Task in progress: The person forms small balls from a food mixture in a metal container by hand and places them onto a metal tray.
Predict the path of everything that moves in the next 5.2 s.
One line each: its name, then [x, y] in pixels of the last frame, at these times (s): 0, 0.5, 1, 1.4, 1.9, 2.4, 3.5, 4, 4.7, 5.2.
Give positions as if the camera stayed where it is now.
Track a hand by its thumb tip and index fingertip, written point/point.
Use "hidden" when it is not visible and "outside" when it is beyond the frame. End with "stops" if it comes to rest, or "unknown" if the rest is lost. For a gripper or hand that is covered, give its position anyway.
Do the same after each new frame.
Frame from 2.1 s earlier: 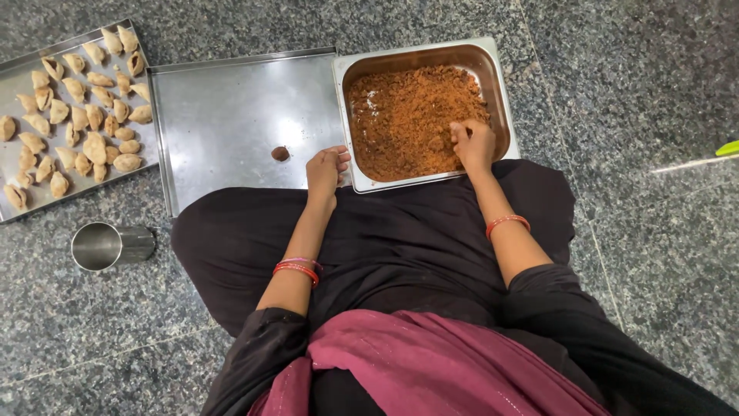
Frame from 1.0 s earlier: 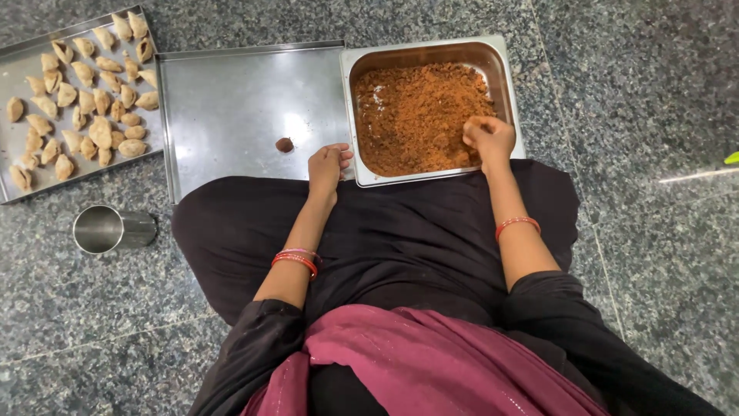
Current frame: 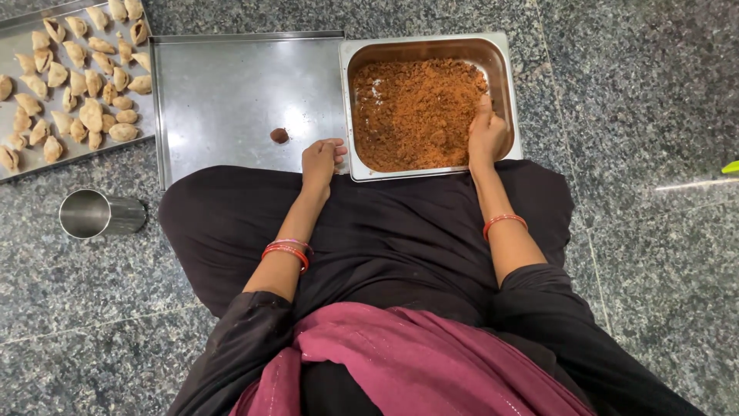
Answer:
left hand: [332, 144]/[342, 142] [329, 147]/[340, 144] [336, 129]/[349, 127] [337, 138]/[348, 136] [331, 142]/[343, 140] stops
right hand: [484, 96]/[473, 131] [481, 104]/[477, 113] [494, 98]/[484, 126] [464, 104]/[462, 114] [458, 114]/[458, 133] [454, 120]/[447, 124] [464, 118]/[461, 120] [471, 102]/[466, 130] [456, 117]/[453, 123] [477, 101]/[468, 135]

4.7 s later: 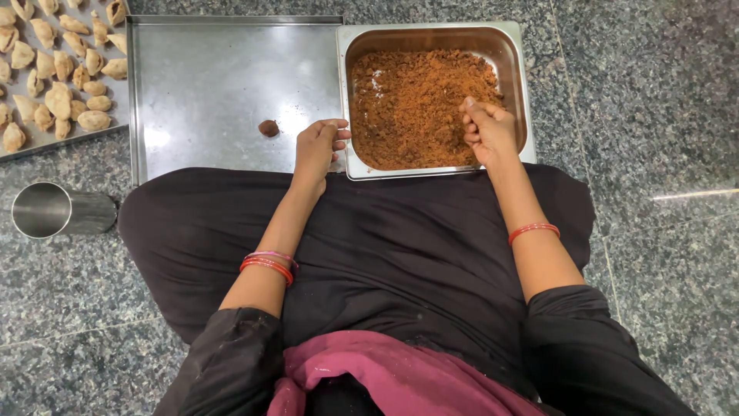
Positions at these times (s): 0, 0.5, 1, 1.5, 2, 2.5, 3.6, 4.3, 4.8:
right hand: [467, 101]/[464, 108] [493, 82]/[481, 121] [482, 87]/[478, 106] [490, 83]/[482, 117] [482, 84]/[471, 121] [466, 98]/[463, 109] [466, 95]/[467, 106] [462, 93]/[460, 116] [471, 88]/[470, 114]

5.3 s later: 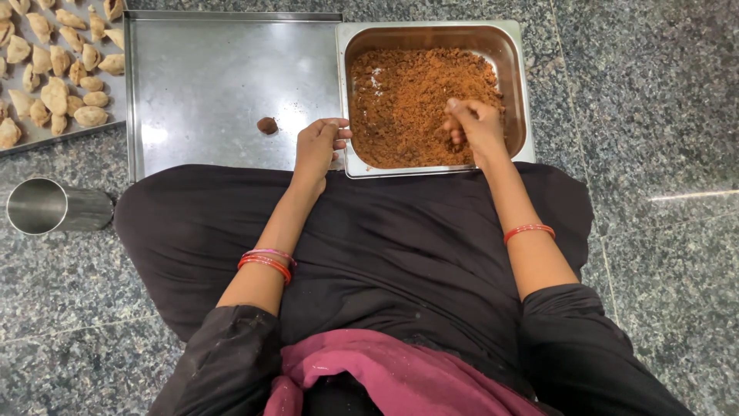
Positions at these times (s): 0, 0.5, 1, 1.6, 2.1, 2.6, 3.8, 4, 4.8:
right hand: [454, 95]/[451, 115] [482, 82]/[475, 117] [482, 83]/[474, 121] [472, 90]/[469, 110] [476, 87]/[470, 115] [466, 91]/[461, 112] [478, 84]/[472, 120] [464, 89]/[459, 110] [467, 89]/[467, 117]

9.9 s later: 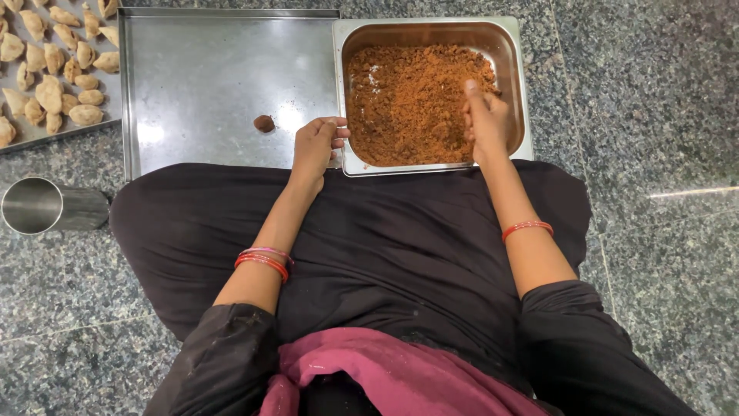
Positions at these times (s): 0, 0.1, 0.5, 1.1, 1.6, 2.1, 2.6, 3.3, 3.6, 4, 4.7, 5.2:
brown ball of food mixture: hidden hidden hidden hidden hidden hidden hidden hidden hidden [456, 117] [407, 119] [310, 136]
left hand: [333, 124]/[345, 124] [332, 124]/[346, 124] [332, 125]/[345, 123] [332, 124]/[345, 123] [331, 124]/[345, 123] [332, 125]/[345, 124] [332, 125]/[345, 123] [332, 124]/[345, 124] [331, 124]/[345, 123] [332, 124]/[345, 123] [288, 98]/[299, 91] [281, 95]/[293, 87]
right hand: [466, 86]/[465, 110] [472, 84]/[470, 110] [472, 81]/[466, 113] [470, 82]/[467, 114] [460, 88]/[461, 112] [469, 82]/[465, 114] [464, 84]/[464, 110] [468, 85]/[466, 118] [466, 83]/[462, 118] [453, 92]/[452, 115] [395, 119]/[393, 113] [400, 110]/[395, 103]

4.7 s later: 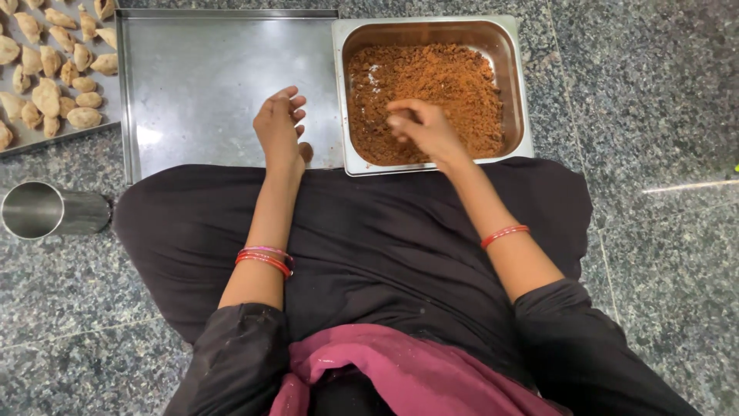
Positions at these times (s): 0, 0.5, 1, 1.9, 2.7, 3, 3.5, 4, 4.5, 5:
brown ball of food mixture: [405, 118] [309, 136] [309, 136] hidden hidden hidden hidden hidden hidden hidden
handful of brown food mixture: hidden hidden [453, 120] [459, 114] [464, 115] [466, 128] [464, 124] [462, 120] [464, 125] hidden
left hand: [286, 99]/[298, 92] [280, 96]/[291, 88] [291, 102]/[304, 96] [309, 107]/[321, 105] [311, 108]/[324, 106] [311, 109]/[324, 106] [313, 111]/[326, 108] stops
right hand: [393, 119]/[391, 112] [398, 110]/[393, 103] [436, 122]/[447, 106] [450, 112]/[454, 110] [452, 118]/[456, 111] [459, 102]/[461, 107] [482, 84]/[475, 118] [467, 95]/[462, 95] [465, 95]/[459, 106] [483, 85]/[472, 116]

